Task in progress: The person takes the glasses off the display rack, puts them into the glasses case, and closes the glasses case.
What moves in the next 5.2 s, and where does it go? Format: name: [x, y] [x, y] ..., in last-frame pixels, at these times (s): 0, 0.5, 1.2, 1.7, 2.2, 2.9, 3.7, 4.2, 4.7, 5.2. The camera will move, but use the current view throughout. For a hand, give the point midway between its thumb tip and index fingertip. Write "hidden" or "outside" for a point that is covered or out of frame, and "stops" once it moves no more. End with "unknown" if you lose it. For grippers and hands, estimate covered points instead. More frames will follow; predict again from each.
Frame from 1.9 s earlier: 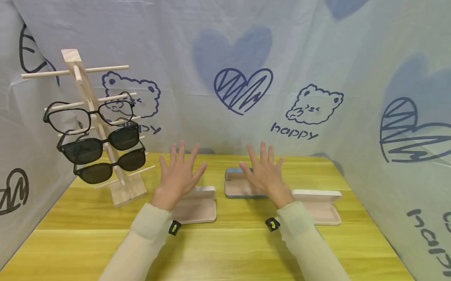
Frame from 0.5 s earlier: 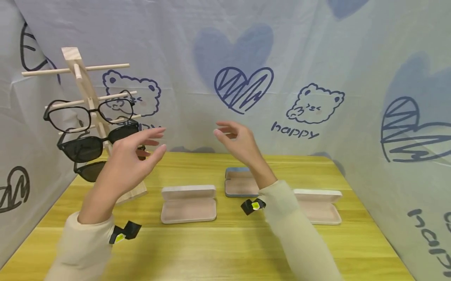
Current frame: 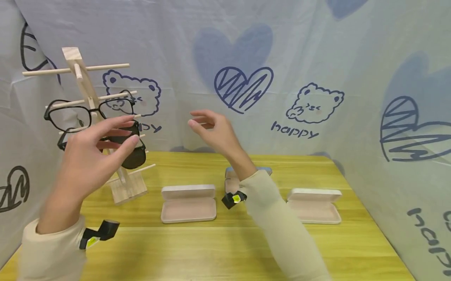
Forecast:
black-framed clear eyeglasses: [94, 112] [94, 112] [94, 112] [94, 111] [94, 111] [118, 120] [159, 133] [194, 150] [208, 167] [214, 177]
left hand: [140, 130] [95, 116] [48, 109] [53, 113] [49, 112] [71, 119] [126, 133] [167, 152] [184, 168] [189, 169]
right hand: [190, 120] [168, 112] [140, 107] [134, 105] [137, 102] [158, 108] [195, 124] [222, 141] [232, 156] [236, 165]

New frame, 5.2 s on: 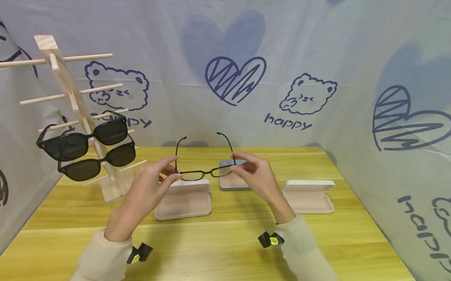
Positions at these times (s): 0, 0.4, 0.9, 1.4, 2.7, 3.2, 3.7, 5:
black-framed clear eyeglasses: [207, 173] [209, 176] [211, 179] [209, 181] [209, 182] [210, 183] [208, 182] [190, 199]
left hand: [181, 165] [182, 168] [184, 171] [183, 172] [185, 172] [186, 174] [187, 177] [171, 193]
right hand: [230, 160] [232, 162] [232, 164] [230, 168] [227, 175] [227, 174] [227, 173] [211, 191]

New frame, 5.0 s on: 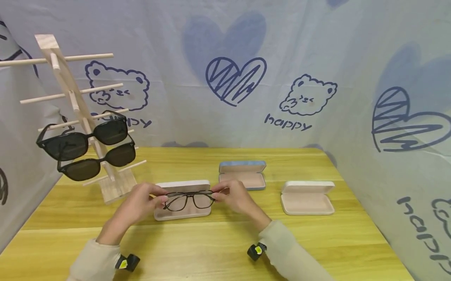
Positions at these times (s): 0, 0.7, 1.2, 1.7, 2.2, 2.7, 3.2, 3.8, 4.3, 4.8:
left hand: [171, 193] [166, 196] [166, 199] [164, 202] [165, 202] [163, 202] [156, 186] [162, 184] [161, 181] [163, 185]
right hand: [211, 191] [206, 194] [205, 195] [204, 195] [205, 194] [206, 194] [207, 181] stops

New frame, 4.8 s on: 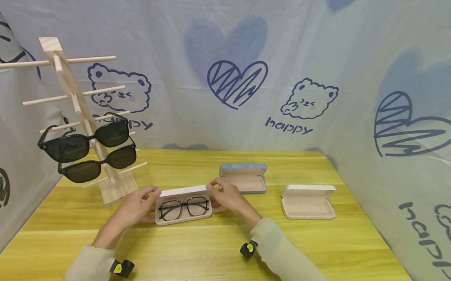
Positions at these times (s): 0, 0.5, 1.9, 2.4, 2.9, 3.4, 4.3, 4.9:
left hand: [164, 188] [163, 187] [166, 201] [165, 208] [165, 208] [163, 200] [81, 165] [45, 136]
right hand: [206, 184] [204, 183] [206, 195] [207, 201] [207, 201] [206, 199] [181, 152] [138, 129]

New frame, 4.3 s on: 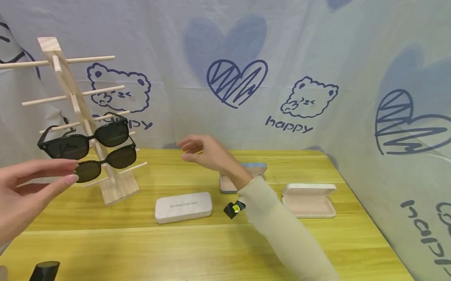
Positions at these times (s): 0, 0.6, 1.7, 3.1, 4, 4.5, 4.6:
black square-framed sunglasses: [92, 140] [92, 140] [93, 139] [144, 156] [183, 181] [194, 190] [196, 191]
left hand: [81, 165] [45, 137] [52, 136] [110, 155] [158, 173] [169, 180] [171, 180]
right hand: [181, 151] [137, 129] [131, 120] [176, 137] [209, 164] [218, 172] [219, 173]

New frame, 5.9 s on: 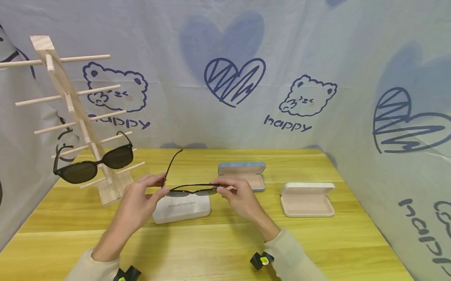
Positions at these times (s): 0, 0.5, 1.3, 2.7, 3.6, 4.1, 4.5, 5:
black square-framed sunglasses: [192, 193] [193, 194] [197, 196] [225, 185] [241, 179] [242, 179] [240, 179] [238, 178]
left hand: [169, 179] [170, 182] [175, 184] [205, 178] [221, 173] [221, 172] [219, 172] [216, 170]
right hand: [213, 183] [214, 183] [216, 183] [242, 172] [257, 170] [257, 170] [254, 174] [252, 172]

